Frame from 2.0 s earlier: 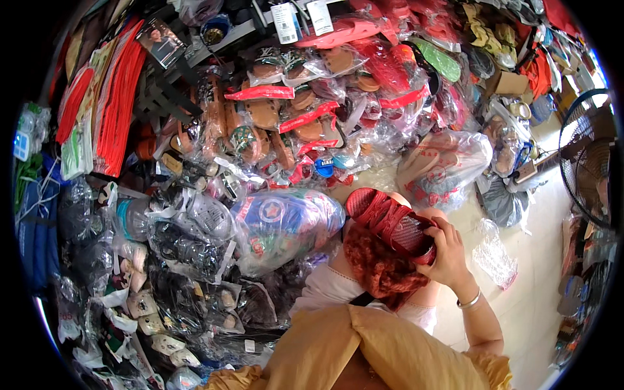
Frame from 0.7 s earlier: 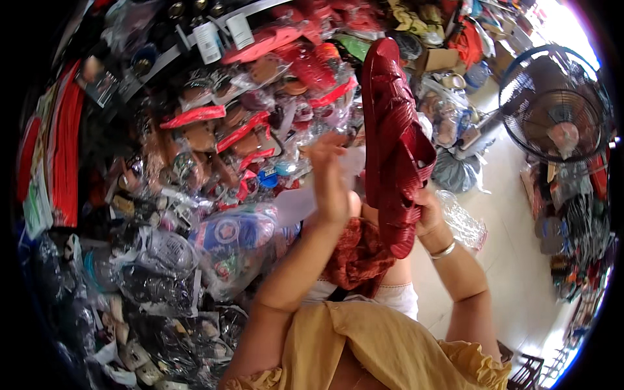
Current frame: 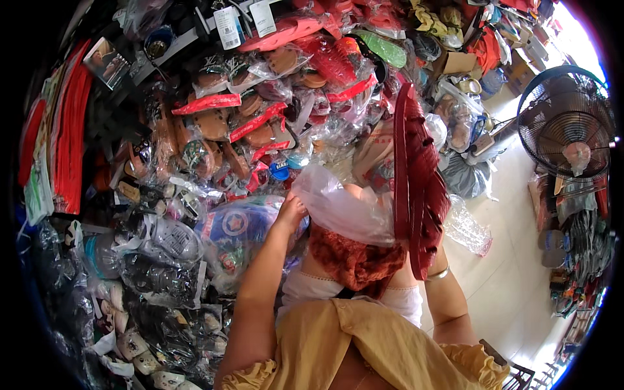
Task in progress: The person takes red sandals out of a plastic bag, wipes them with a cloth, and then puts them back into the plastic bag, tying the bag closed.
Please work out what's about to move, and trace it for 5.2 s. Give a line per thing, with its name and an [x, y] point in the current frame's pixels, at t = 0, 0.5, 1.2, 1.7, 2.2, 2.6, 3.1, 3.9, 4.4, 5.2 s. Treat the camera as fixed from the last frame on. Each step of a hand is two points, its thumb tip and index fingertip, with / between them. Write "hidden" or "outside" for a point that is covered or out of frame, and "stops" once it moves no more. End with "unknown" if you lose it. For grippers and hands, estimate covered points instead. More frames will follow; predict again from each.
pair of dark red sandals: [419, 180] [443, 193] [360, 218] [399, 241] [395, 231] [358, 212] [369, 206] [356, 188] [375, 190] [378, 211]
clear plastic bag: [341, 207] [340, 218] [300, 241] [332, 182] [340, 177] [327, 195] [348, 160] [354, 181] [374, 187] [376, 214]
left hand: [302, 193]/[303, 185] [270, 197]/[275, 195] [315, 200]/[322, 175] [345, 211]/[352, 175] [340, 237]/[356, 208] [368, 241]/[394, 214] [364, 220]/[362, 215] [403, 264]/[408, 261] [377, 268]/[371, 260] [379, 298]/[385, 289]
right hand: [419, 220]/[406, 206] [439, 228]/[428, 207] [412, 265]/[382, 219] [418, 268]/[423, 245] [420, 242]/[404, 233] [387, 256]/[389, 230] [389, 241]/[387, 213] [378, 217]/[387, 196] [388, 204]/[386, 211] [393, 229]/[385, 217]

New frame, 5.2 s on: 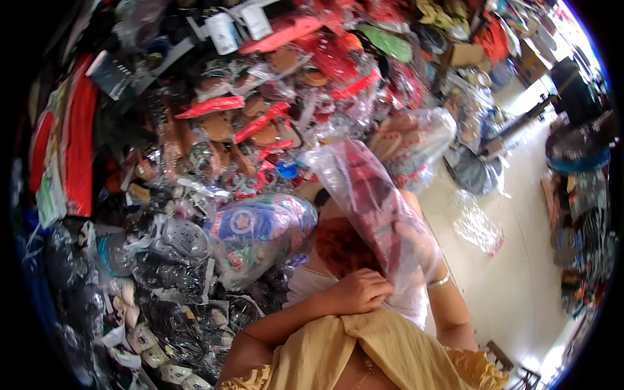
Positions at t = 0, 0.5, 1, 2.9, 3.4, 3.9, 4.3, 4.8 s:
pair of dark red sandals: [382, 210] [376, 211] [376, 202] [371, 195] [378, 198] [372, 199] [375, 181] [376, 189]
clear plastic bag: [380, 213] [377, 216] [378, 207] [372, 200] [378, 203] [372, 205] [377, 184] [374, 195]
left hand: [380, 298]/[387, 290] [131, 155]/[129, 140] [95, 91]/[91, 69] [96, 99]/[101, 77] [99, 103]/[105, 78] [246, 194]/[240, 177] [381, 272]/[368, 232] [361, 265]/[364, 261]
right hand: [397, 228]/[390, 216] [405, 232]/[398, 197] [405, 224]/[397, 193] [404, 215]/[394, 187] [404, 218]/[396, 188] [395, 228]/[394, 189] [382, 207]/[394, 188] [388, 210]/[394, 195]

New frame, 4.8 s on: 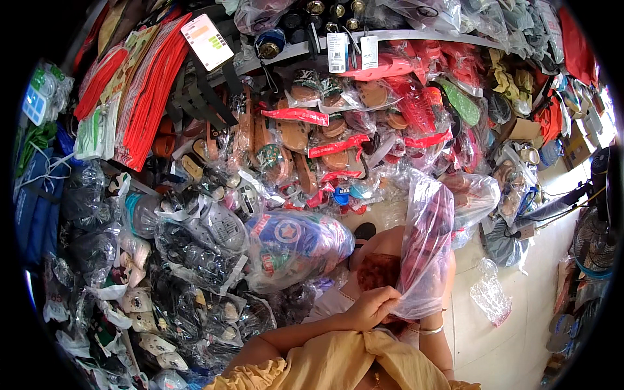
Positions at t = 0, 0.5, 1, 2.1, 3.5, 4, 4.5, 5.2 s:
pair of dark red sandals: [427, 239] [428, 253] [428, 251] [419, 237] [429, 232] [461, 274] hidden hidden
clear plastic bag: [425, 244] [427, 256] [428, 253] [419, 240] [423, 244] [453, 282] [452, 309] [458, 289]
left hand: [396, 302]/[400, 299] [356, 253]/[369, 240] [200, 89]/[206, 59] [395, 293]/[395, 275] [360, 242]/[359, 238] [394, 279]/[425, 319] [458, 297]/[469, 283] [460, 279]/[456, 288]
right hand: [433, 259]/[439, 247] [438, 273]/[434, 261] [420, 295]/[436, 273] [417, 259]/[419, 253] [455, 282]/[464, 278] [532, 270]/[513, 286] [448, 300]/[467, 274] [483, 249]/[467, 240]

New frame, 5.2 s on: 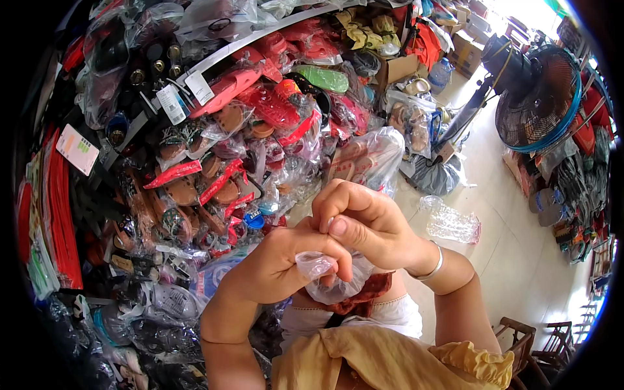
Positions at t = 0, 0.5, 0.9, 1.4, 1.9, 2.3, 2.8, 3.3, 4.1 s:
pair of dark red sandals: hidden hidden hidden hidden [334, 258] hidden hidden hidden [323, 247]
clear plastic bag: [336, 273] [315, 247] [337, 266] [327, 267] [327, 262] [326, 281] [325, 265] [316, 268] [323, 256]
left hand: [335, 262]/[343, 270] [320, 233]/[319, 224] [324, 245]/[316, 249] [311, 240]/[296, 243] [304, 274]/[297, 274] [323, 255]/[322, 241] [300, 232]/[296, 231] [302, 252]/[285, 250] [301, 243]/[290, 245]
right hand: [334, 225]/[319, 223] [324, 258]/[327, 237] [326, 241]/[306, 199] [322, 242]/[315, 233] [350, 240]/[361, 238] [301, 257]/[312, 238] [309, 229]/[315, 221] [315, 264]/[324, 246] [329, 241]/[332, 234]

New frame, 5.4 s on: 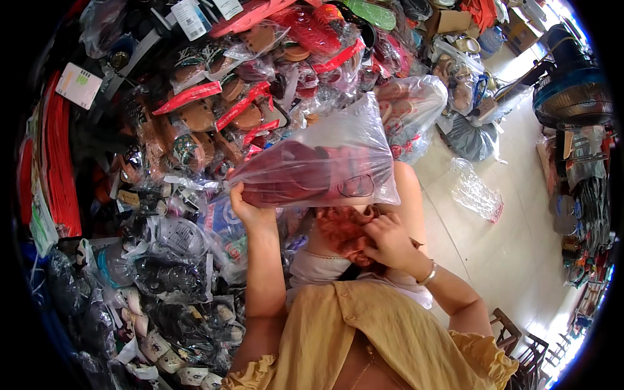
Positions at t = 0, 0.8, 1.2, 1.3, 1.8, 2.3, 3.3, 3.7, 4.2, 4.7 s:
pair of dark red sandals: [302, 175] [342, 199] [312, 199] [323, 205] [299, 150] [444, 104] [451, 135] [450, 131] [376, 19] [349, 19]
clear plastic bag: [317, 166] [342, 196] [310, 199] [320, 203] [306, 138] [443, 98] [449, 134] [447, 130] [370, 18] [347, 18]
rust-red cloth: [349, 232] [405, 199] [375, 205] [389, 202] [390, 215] [379, 211] stops
black slipper with cartoon rabbit: [361, 27] [361, 27] [361, 27] [361, 27] [361, 27] [361, 27] [371, 19] [365, 29] [372, 35] [379, 42]
left hand: [238, 183]/[230, 167] [303, 203]/[293, 178] [306, 206]/[296, 181] [305, 213]/[299, 185] [246, 190]/[253, 172] [406, 146]/[399, 119] [382, 39]/[370, 35] [381, 42]/[370, 45] [375, 76]/[375, 76] [308, 153]/[310, 149]
right hand: [366, 250]/[366, 226] [414, 195]/[416, 180] [373, 214]/[376, 203] [398, 206]/[403, 197] [395, 224]/[400, 202] [431, 142]/[437, 130] [449, 178]/[455, 168] [450, 176]/[455, 165] [408, 38]/[411, 31] [430, 162]/[429, 156]

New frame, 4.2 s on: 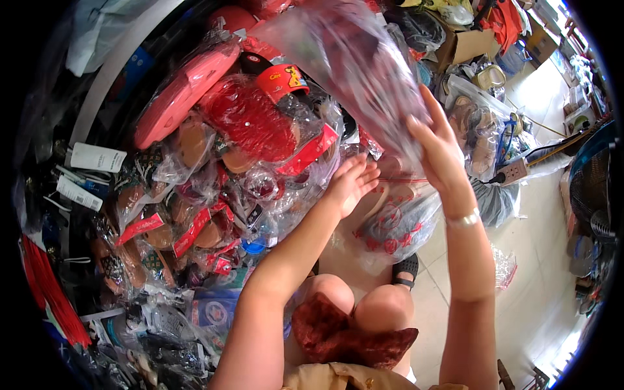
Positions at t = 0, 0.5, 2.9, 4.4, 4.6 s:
pair of dark red sandals: [361, 68] [320, 72] stops
clear plastic bag: [351, 66] [318, 70] stops
rust-red cloth: [349, 336] [349, 336] [346, 349] [345, 338] [341, 335]
black slipper with cartoon rabbit: [357, 95] [369, 105] stops
left hand: [362, 163]/[364, 155] [277, 274]/[281, 264] unknown
right hand: [410, 120]/[416, 92] [427, 272]/[429, 257] [362, 360]/[353, 352] [359, 347]/[355, 339] [358, 346]/[354, 340]

